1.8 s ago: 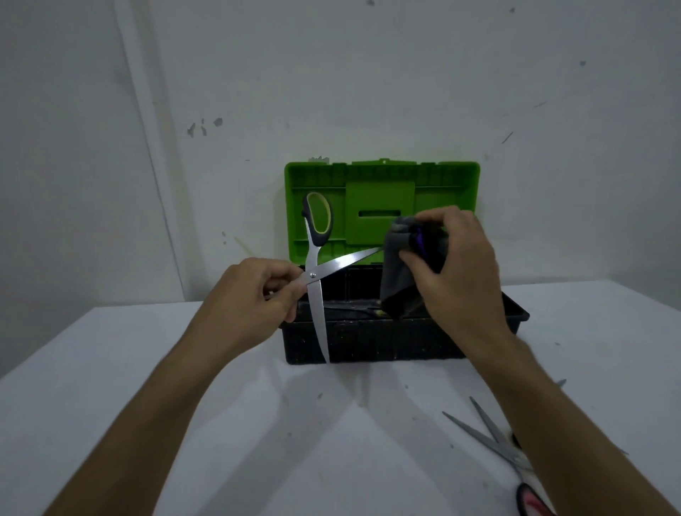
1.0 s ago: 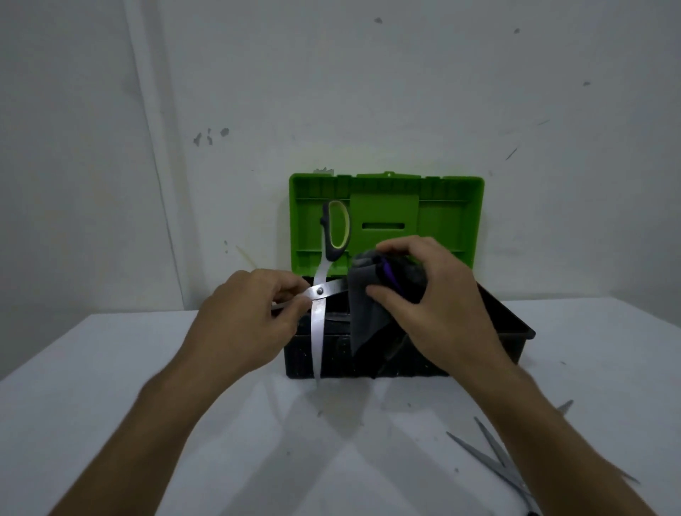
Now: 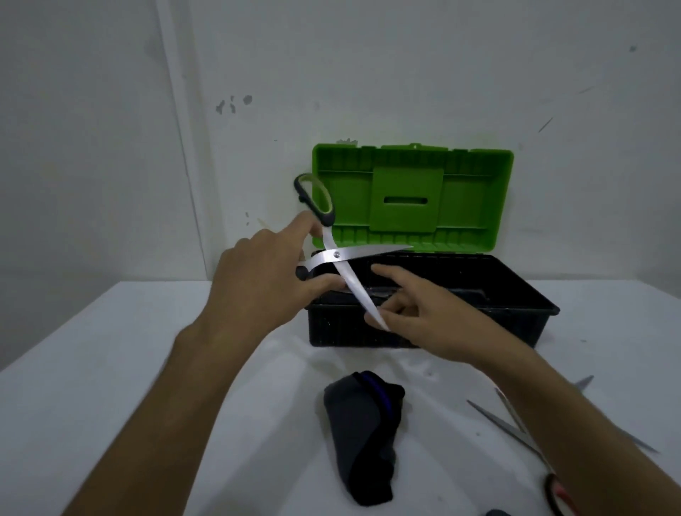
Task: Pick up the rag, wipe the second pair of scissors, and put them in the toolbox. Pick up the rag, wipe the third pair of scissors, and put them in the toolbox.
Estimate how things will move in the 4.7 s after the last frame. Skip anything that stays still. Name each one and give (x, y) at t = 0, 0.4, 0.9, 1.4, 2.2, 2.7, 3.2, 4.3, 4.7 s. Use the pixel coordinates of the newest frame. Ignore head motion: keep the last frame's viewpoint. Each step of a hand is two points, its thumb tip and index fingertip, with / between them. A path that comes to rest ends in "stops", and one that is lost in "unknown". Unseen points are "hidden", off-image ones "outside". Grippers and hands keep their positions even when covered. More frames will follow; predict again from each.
gray rag with black and purple trim: (364, 431) (364, 431) (364, 431) (364, 431) (364, 431) (364, 431) (382, 411) (577, 381) (557, 371)
large scissors with black and green handles: (336, 255) (333, 236) (344, 242) (389, 232) (384, 292) stops
scissors with black and red handles: (529, 440) (529, 440) (529, 440) (529, 440) (529, 440) (529, 440) (529, 440) (532, 443) (505, 387)
left hand: (350, 275)/(319, 235) (328, 231)/(319, 245) (336, 234)/(352, 247) (340, 251)/(343, 267) (353, 242)/(343, 205) (339, 328)/(321, 268) (360, 379)/(355, 322) (546, 460)/(521, 443) (507, 400)/(485, 404)
right hand: (364, 316)/(366, 263) (371, 281)/(368, 240) (354, 283)/(345, 302) (405, 245)/(408, 255) (387, 236)/(389, 217) (368, 337)/(371, 304) (380, 399)/(388, 385) (626, 373)/(627, 358) (596, 354)/(586, 331)

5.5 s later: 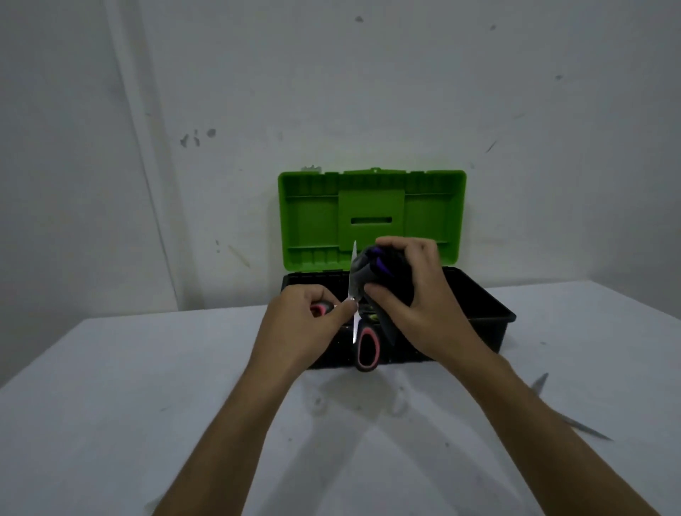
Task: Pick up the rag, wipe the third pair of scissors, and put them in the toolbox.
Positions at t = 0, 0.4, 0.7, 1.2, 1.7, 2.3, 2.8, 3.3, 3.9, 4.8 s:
gray rag with black and purple trim: (381, 279) (391, 280) (374, 288) (368, 290) (370, 292) (412, 263) (386, 274) (376, 304) (378, 292) (412, 257)
scissors with black and red handles: (354, 302) (343, 307) (338, 302) (336, 304) (332, 300) (328, 289) (384, 341) (359, 336) (343, 318) (323, 296)
left hand: (358, 297)/(344, 316) (349, 304)/(323, 322) (347, 300)/(324, 316) (341, 299)/(324, 316) (336, 295)/(320, 313) (336, 292)/(310, 299) (401, 360)/(350, 303) (374, 348)/(328, 309) (356, 324)/(330, 331) (327, 293)/(310, 305)
right hand: (367, 286)/(376, 246) (377, 283)/(383, 246) (364, 294)/(363, 254) (358, 301)/(360, 252) (366, 305)/(353, 261) (399, 273)/(400, 227) (378, 286)/(373, 246) (355, 313)/(355, 273) (363, 295)/(366, 255) (402, 245)/(416, 217)

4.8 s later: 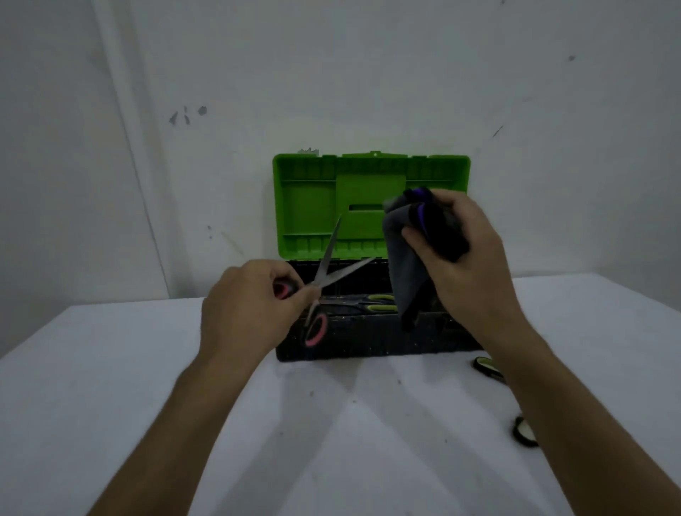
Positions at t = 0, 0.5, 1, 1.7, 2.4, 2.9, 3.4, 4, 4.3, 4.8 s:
gray rag with black and purple trim: (413, 245) (400, 258) (404, 276) (394, 267) (358, 323) (365, 337) (352, 303) (357, 318) (343, 311) (332, 424)
scissors with black and red handles: (318, 284) (326, 276) (324, 276) (313, 280) (304, 279) (296, 277) (306, 281) (287, 269) (290, 272) (261, 243)
left hand: (321, 281)/(303, 293) (318, 272)/(322, 279) (318, 273)/(322, 287) (309, 276)/(312, 290) (297, 274)/(299, 293) (289, 272)/(290, 290) (301, 275)/(302, 295) (278, 266)/(282, 283) (282, 267)/(285, 283) (264, 262)/(251, 247)
right hand: (403, 229)/(419, 199) (387, 238)/(394, 210) (397, 267)/(398, 229) (388, 269)/(386, 224) (366, 323)/(330, 293) (364, 330)/(327, 307) (348, 298)/(343, 262) (362, 316)/(333, 280) (357, 309)/(320, 270) (321, 402)/(298, 361)

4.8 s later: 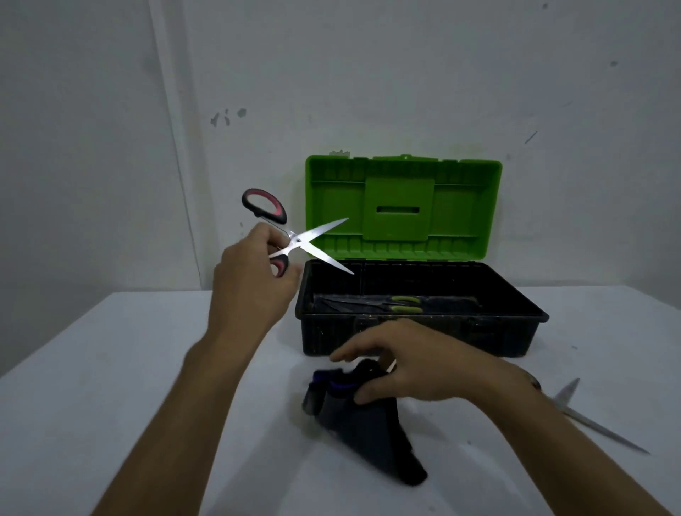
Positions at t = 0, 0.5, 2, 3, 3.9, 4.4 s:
gray rag with black and purple trim: (362, 415) (363, 434) (366, 440) (282, 287) (317, 272) (512, 337)
scissors with black and red handles: (298, 240) (341, 250) (382, 325) (358, 313) (389, 309) hidden
left hand: (300, 258)/(289, 244) (322, 239)/(333, 253) (355, 435)/(346, 387) (281, 274)/(286, 277) (307, 265)/(314, 253) (473, 313)/(456, 304)
right hand: (350, 395)/(328, 354) (379, 280)/(364, 288) (404, 309)/(418, 338) (375, 325)/(391, 329) (391, 267)/(388, 275) (508, 340)/(501, 312)

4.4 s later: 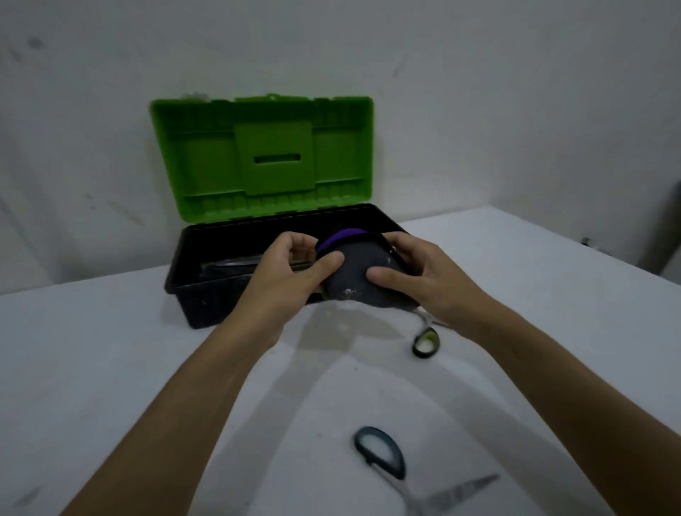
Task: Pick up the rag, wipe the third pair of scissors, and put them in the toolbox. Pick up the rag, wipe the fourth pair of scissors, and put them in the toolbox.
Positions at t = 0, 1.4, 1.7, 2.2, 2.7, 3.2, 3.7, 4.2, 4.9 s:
gray rag with black and purple trim: (362, 268) (364, 216) (257, 211) (260, 240) (250, 230) (247, 242) (247, 275) (255, 271) (264, 205)
small scissors with black and green handles: (428, 316) (306, 249) (242, 232) (241, 236) (221, 221) (212, 224) (181, 211) (144, 218) (234, 232)
left hand: (338, 252)/(324, 246) (305, 252)/(312, 268) (234, 233)/(244, 244) (225, 235)/(238, 237) (206, 224)/(220, 230) (179, 224)/(211, 226) (143, 207)/(173, 207) (102, 213)/(133, 228) (217, 232)/(229, 239)
right hand: (369, 271)/(364, 247) (357, 212)/(360, 177) (270, 231)/(258, 198) (270, 232)/(254, 208) (258, 226)/(242, 192) (249, 247)/(230, 208) (246, 266)/(224, 253) (242, 255)/(222, 226) (300, 176)/(289, 150)

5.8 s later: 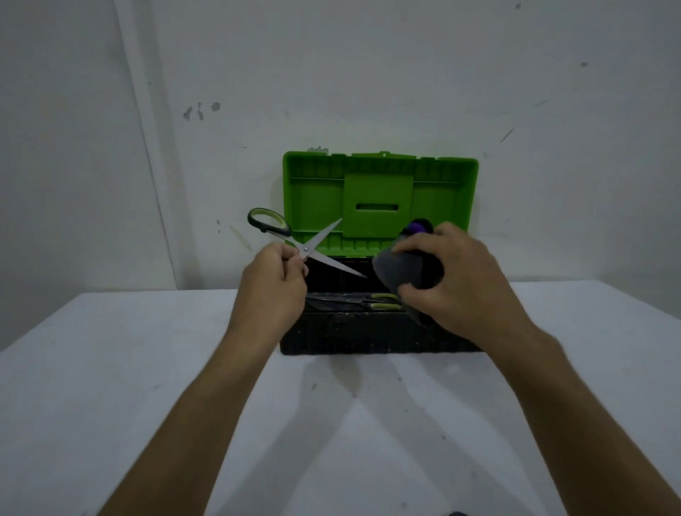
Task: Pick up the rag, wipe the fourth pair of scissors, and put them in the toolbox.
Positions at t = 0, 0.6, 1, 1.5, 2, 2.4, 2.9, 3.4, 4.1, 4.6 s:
gray rag with black and purple trim: (406, 266) (452, 222) (378, 261) (407, 227) (391, 236) (406, 218) (419, 208) (399, 232) (424, 219) (435, 216)
small scissors with black and green handles: (304, 250) (301, 237) (356, 295) (349, 273) (344, 275) (339, 272) (342, 270) (342, 276) (369, 306) (373, 300)
left hand: (295, 254)/(309, 263) (298, 254)/(308, 260) (339, 293)/(347, 289) (342, 278)/(344, 276) (336, 281)/(341, 279) (349, 272)/(336, 282) (352, 274)/(320, 269) (352, 275)/(304, 256) (378, 311)/(324, 263) (382, 306)/(332, 261)
right hand: (400, 283)/(393, 246) (435, 241)/(439, 196) (377, 295)/(364, 253) (402, 268)/(398, 231) (389, 273)/(379, 247) (404, 251)/(394, 226) (412, 248)/(404, 202) (405, 266)/(386, 247) (411, 245)/(410, 208) (421, 235)/(427, 199)

